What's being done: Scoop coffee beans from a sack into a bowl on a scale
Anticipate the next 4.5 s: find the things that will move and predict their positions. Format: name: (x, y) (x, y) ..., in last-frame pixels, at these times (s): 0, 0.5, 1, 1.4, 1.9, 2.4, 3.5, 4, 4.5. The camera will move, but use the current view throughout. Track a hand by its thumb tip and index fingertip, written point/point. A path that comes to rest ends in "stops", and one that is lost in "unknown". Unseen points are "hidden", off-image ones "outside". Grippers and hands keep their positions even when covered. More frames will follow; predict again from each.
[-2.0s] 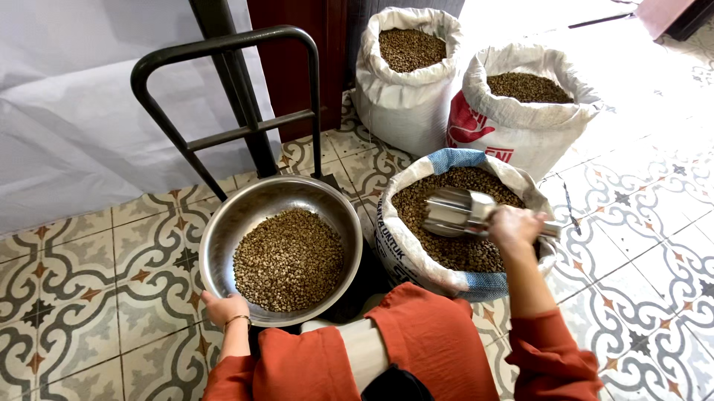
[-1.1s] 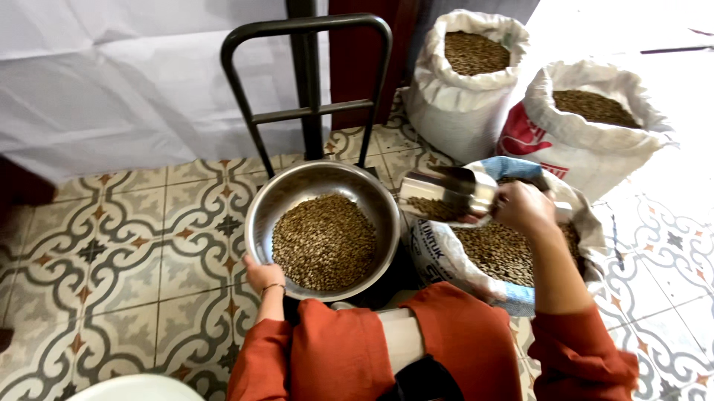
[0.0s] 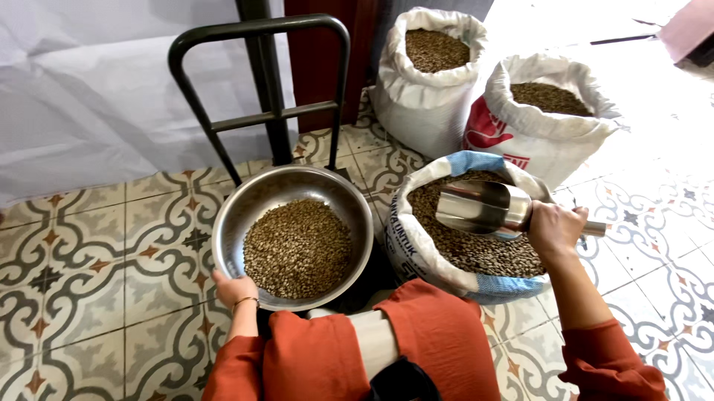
metal scoop: (500, 212) (477, 215) (475, 202) (402, 190) (439, 195) (487, 220) (397, 191) (358, 199) (487, 224)
right hand: (531, 219)/(531, 220) (508, 220)/(505, 224) (501, 222)/(504, 219) (435, 186)/(434, 184) (476, 196)/(476, 198) (510, 225)/(515, 231) (433, 193)/(432, 196) (384, 191)/(392, 197) (508, 232)/(510, 236)

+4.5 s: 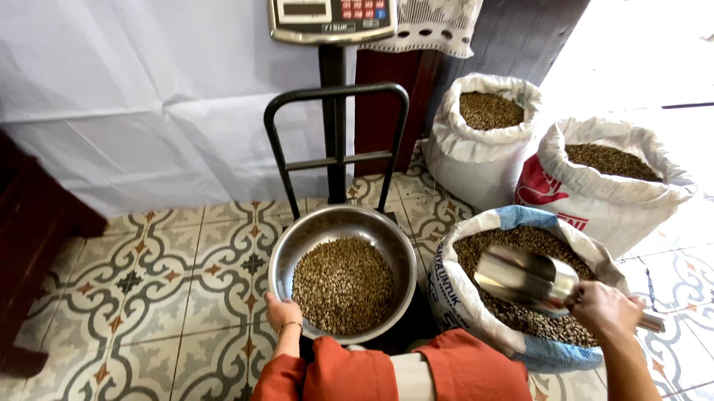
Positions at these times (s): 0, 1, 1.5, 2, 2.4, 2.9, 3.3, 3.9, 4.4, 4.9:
metal scoop: (541, 283) (533, 261) (416, 239) (429, 243) (545, 281) (517, 274) (530, 270) (399, 248) (491, 256) (553, 284)
right hand: (565, 295)/(567, 299) (551, 289)/(556, 288) (442, 238)/(450, 243) (462, 243)/(465, 246) (579, 298)/(570, 296) (551, 286)/(546, 288) (554, 299)/(556, 294) (427, 246)/(427, 249) (523, 278)/(521, 269) (568, 300)/(584, 307)

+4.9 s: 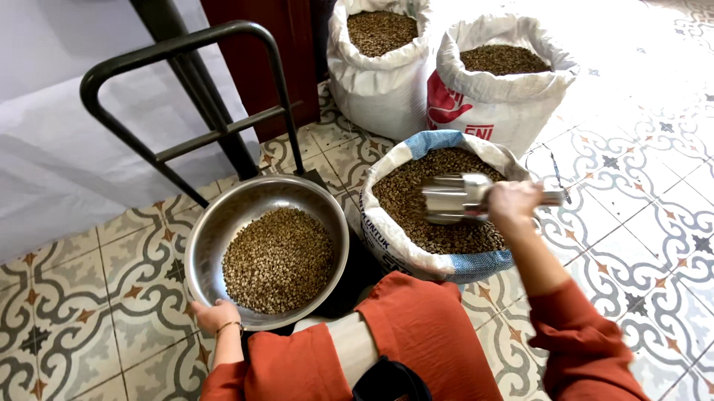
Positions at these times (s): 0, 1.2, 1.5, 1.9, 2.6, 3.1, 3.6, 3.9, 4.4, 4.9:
metal scoop: (469, 198) (330, 206) (341, 205) (438, 189) (447, 203) (402, 192) (326, 200) (362, 189) (443, 203) (441, 199)
right hand: (484, 210)/(497, 211) (358, 201)/(363, 200) (371, 197)/(372, 198) (463, 204)/(461, 198) (457, 216)/(468, 218) (429, 205)/(426, 203) (351, 191)/(354, 191) (397, 186)/(401, 188) (470, 210)/(474, 206) (460, 221)/(463, 212)

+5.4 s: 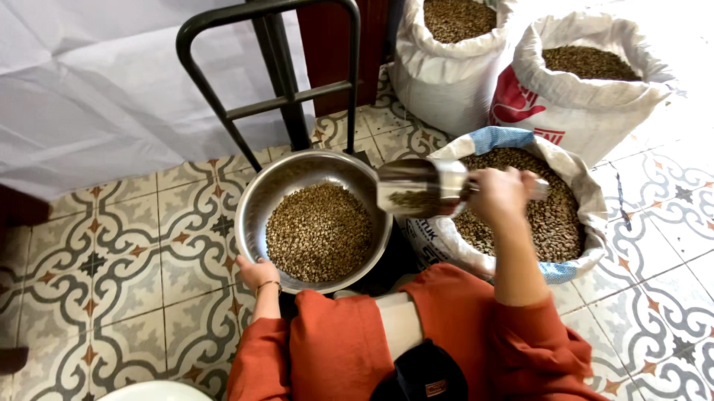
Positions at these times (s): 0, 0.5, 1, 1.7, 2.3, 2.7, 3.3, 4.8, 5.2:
metal scoop: (437, 188) (394, 200) (505, 205) (496, 201) (404, 185) (393, 190) (499, 203) (404, 187) (496, 188)
right hand: (472, 197)/(468, 193) (431, 195)/(424, 192) (526, 219)/(521, 212) (513, 227)/(516, 218) (440, 178)/(440, 180) (430, 184)/(429, 186) (518, 217)/(525, 214) (436, 183)/(440, 183) (524, 213)/(517, 199)

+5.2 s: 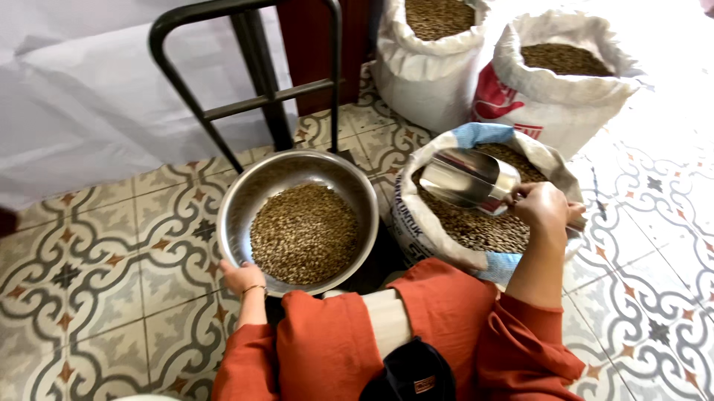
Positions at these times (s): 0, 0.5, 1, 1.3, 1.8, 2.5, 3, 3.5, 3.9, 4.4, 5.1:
metal scoop: (482, 183) (470, 193) (465, 182) (386, 187) (401, 178) (552, 225) (514, 219) (429, 191) (392, 193) (605, 230) (518, 204)
right hand: (509, 207)/(503, 193) (489, 206)/(489, 203) (492, 199)/(488, 199) (419, 186)/(417, 185) (433, 182)/(431, 176) (592, 229)/(588, 224) (553, 231)/(538, 228) (463, 196)/(463, 193) (431, 187)/(431, 188) (651, 244)/(653, 259) (516, 215)/(531, 213)

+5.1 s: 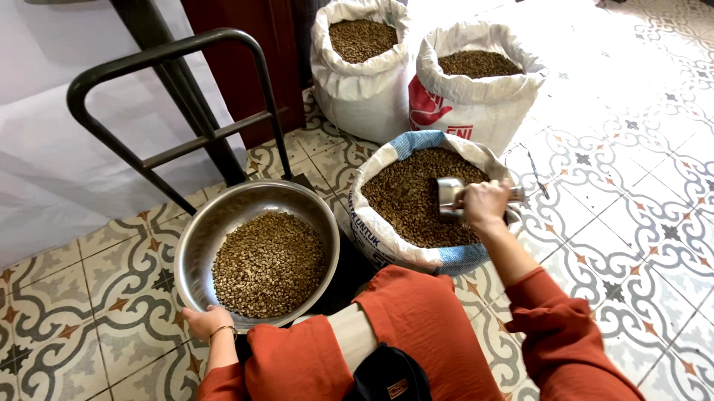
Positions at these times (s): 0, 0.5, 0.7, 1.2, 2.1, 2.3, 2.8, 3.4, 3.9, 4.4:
metal scoop: (457, 198) (487, 197) (497, 201) (477, 199) (319, 218) (353, 204) (487, 212) (439, 199) (309, 209) (352, 195)
right hand: (458, 208)/(470, 204) (504, 194)/(507, 204) (530, 205)/(524, 191) (506, 219)/(504, 210) (343, 205)/(344, 208) (380, 209)/(386, 205) (515, 218)/(521, 221) (465, 224)/(463, 208) (338, 209)/(341, 202) (392, 205)/(384, 191)

